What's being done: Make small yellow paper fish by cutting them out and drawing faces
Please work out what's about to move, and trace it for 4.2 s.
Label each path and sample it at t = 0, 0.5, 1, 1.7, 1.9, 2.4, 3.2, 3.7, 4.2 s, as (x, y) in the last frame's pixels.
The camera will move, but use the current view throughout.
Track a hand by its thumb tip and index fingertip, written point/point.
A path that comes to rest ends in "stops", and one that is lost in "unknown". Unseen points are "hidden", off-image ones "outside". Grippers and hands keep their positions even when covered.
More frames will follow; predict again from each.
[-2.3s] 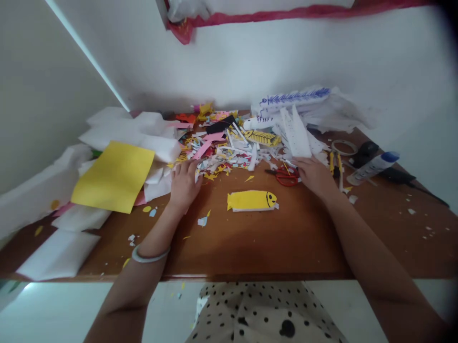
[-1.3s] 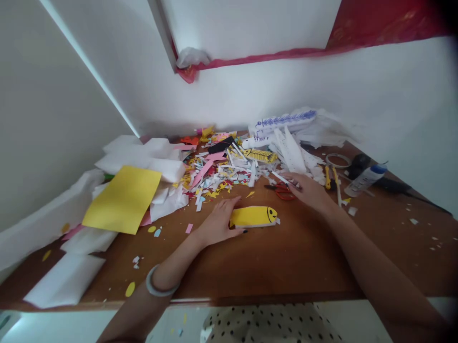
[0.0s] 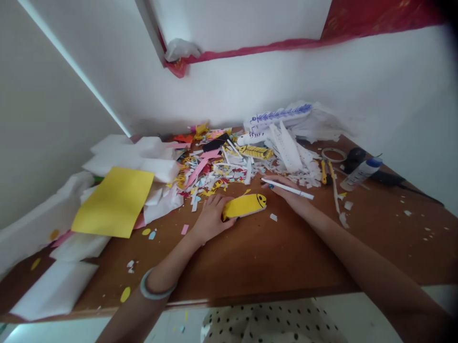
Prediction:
yellow paper fish with foam backing: (245, 206) (244, 203) (245, 205) (250, 213) (251, 214) (253, 212) (253, 221) stops
white marker pen: (288, 189) (286, 193) (288, 189) (275, 205) (272, 207) (281, 209) (262, 213) stops
left hand: (233, 218)/(234, 201) (233, 216)/(231, 200) (232, 215)/(232, 198) (241, 224)/(238, 202) (239, 227)/(237, 206) (238, 224)/(236, 207) (243, 233)/(239, 212) stops
right hand: (271, 186)/(265, 180) (268, 190)/(262, 186) (269, 192)/(267, 192) (261, 204)/(253, 202) (255, 209)/(248, 211) (263, 208)/(257, 209) (252, 215)/(244, 216) stops

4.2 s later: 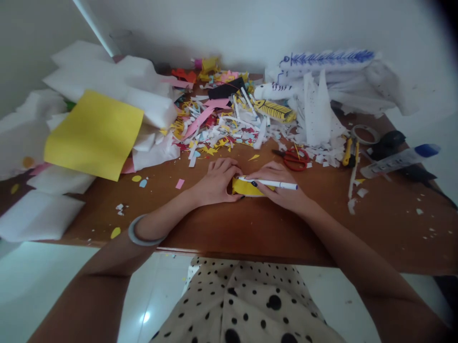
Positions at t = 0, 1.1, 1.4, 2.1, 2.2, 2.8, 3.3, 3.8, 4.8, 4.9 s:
yellow paper fish with foam backing: (252, 189) (252, 188) (252, 189) (252, 188) (251, 187) (251, 184) (249, 181) (251, 182) (261, 185) (257, 182)
white marker pen: (269, 183) (273, 185) (270, 185) (274, 187) (273, 187) (273, 188) (270, 193) (276, 188) (317, 157) (320, 158)
right hand: (255, 184)/(247, 181) (258, 185)/(248, 184) (257, 185)/(248, 183) (259, 185)/(250, 184) (259, 185)/(250, 185) (259, 187)/(251, 188) (257, 191)/(249, 193) (260, 187)/(251, 188) (320, 152)/(306, 155) (322, 152)/(307, 155)

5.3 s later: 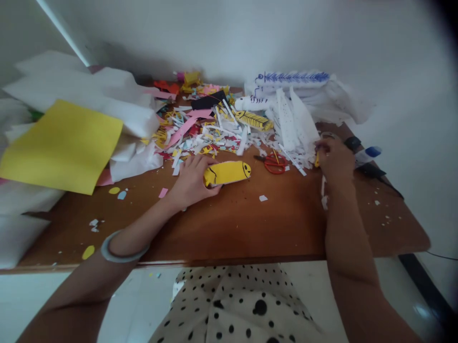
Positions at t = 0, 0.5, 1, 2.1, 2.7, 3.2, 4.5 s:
yellow paper fish with foam backing: (228, 173) (219, 163) (213, 170) (229, 173) (232, 173) (231, 173) (236, 186)
yellow utility knife: (318, 157) (320, 149) (323, 147) (232, 185) (232, 188) (235, 191) (264, 169)
left hand: (218, 185)/(216, 166) (214, 176)/(210, 155) (214, 181)/(217, 165) (230, 180)/(226, 181) (227, 184)/(228, 181) (230, 189)/(229, 183) (224, 182)/(221, 170)
right hand: (319, 151)/(312, 147) (317, 157)/(322, 153) (326, 156)/(332, 145) (240, 188)/(231, 185) (242, 198)/(231, 195) (241, 194)/(235, 196) (264, 166)/(260, 164)

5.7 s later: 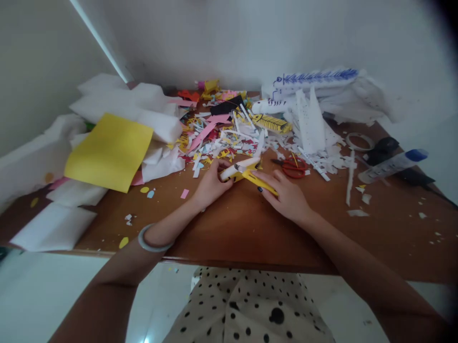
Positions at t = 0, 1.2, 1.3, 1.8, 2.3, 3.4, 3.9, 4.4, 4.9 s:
yellow paper fish with foam backing: (241, 169) (243, 168) (241, 167) (241, 168) (239, 164) (231, 163) (234, 159) stops
yellow utility knife: (258, 182) (257, 185) (259, 184) (259, 185) (258, 183) (270, 178) (255, 178) stops
left hand: (233, 180)/(229, 168) (232, 175)/(230, 170) (231, 173)/(229, 167) (232, 174)/(229, 169) (230, 172)/(225, 170) (225, 167)/(218, 167) (223, 168)/(219, 165) (224, 169)/(220, 167) (225, 172)/(221, 168)
right hand: (264, 190)/(253, 172) (264, 191)/(252, 175) (265, 190)/(253, 174) (264, 191)/(252, 175) (264, 190)/(254, 174) (270, 175)/(273, 179) (269, 188)/(260, 174) (265, 189)/(255, 174) (261, 190)/(251, 176)

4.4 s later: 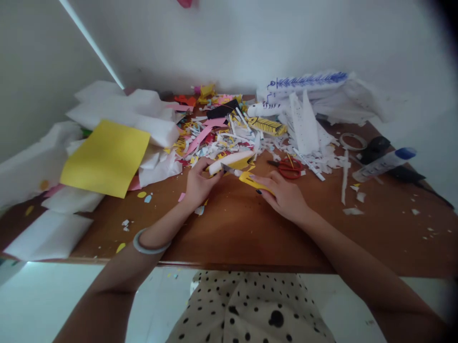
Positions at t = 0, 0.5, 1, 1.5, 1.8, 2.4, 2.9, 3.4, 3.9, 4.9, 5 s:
yellow paper fish with foam backing: (231, 163) (231, 164) (231, 166) (228, 164) (226, 161) (230, 166) (227, 165) (226, 165) (228, 167) (248, 181) (248, 181)
yellow utility knife: (252, 182) (249, 183) (248, 182) (248, 181) (250, 180) (250, 181) (251, 179) (255, 180) (256, 178) (269, 165) (269, 165)
left hand: (221, 172)/(216, 170) (221, 175)/(218, 171) (221, 176)/(219, 172) (221, 175)/(219, 170) (220, 173)/(217, 168) (225, 175)/(220, 169) (224, 173)/(220, 168) (220, 173)/(217, 169) (219, 173)/(215, 169) (236, 180)/(230, 175) (235, 179)/(231, 175)
right hand: (261, 190)/(251, 176) (257, 191)/(248, 178) (257, 191)/(247, 178) (257, 191)/(248, 177) (258, 189)/(248, 176) (259, 189)/(250, 176) (260, 187)/(250, 175) (261, 187)/(252, 175) (264, 185)/(255, 175) (262, 180)/(265, 167) (262, 181)/(266, 167)

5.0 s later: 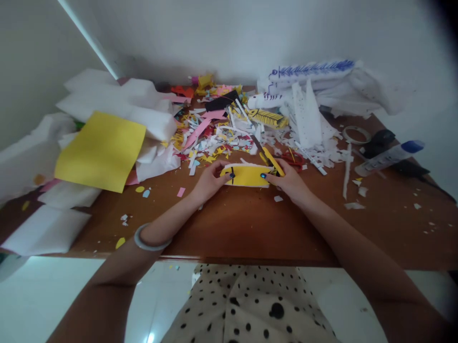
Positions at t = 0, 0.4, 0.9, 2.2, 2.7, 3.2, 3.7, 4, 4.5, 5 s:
yellow paper fish with foam backing: (248, 175) (249, 178) (249, 179) (244, 186) stops
yellow utility knife: (270, 159) (271, 160) (273, 159) (278, 154) (274, 159) (267, 166) stops
left hand: (235, 174)/(231, 169) (237, 174)/(236, 172) (237, 176)/(235, 175) (231, 183)/(234, 171) (231, 195)/(229, 181) (234, 192)/(232, 180) (235, 191)/(236, 178) (235, 180)/(236, 178) (237, 181)/(238, 179) (235, 180)/(236, 174)
right hand: (262, 175)/(266, 161) (263, 177)/(266, 161) (265, 176)/(268, 160) (271, 169)/(273, 156) (268, 176)/(270, 159) (263, 184)/(264, 167) (262, 183)/(263, 169) stops

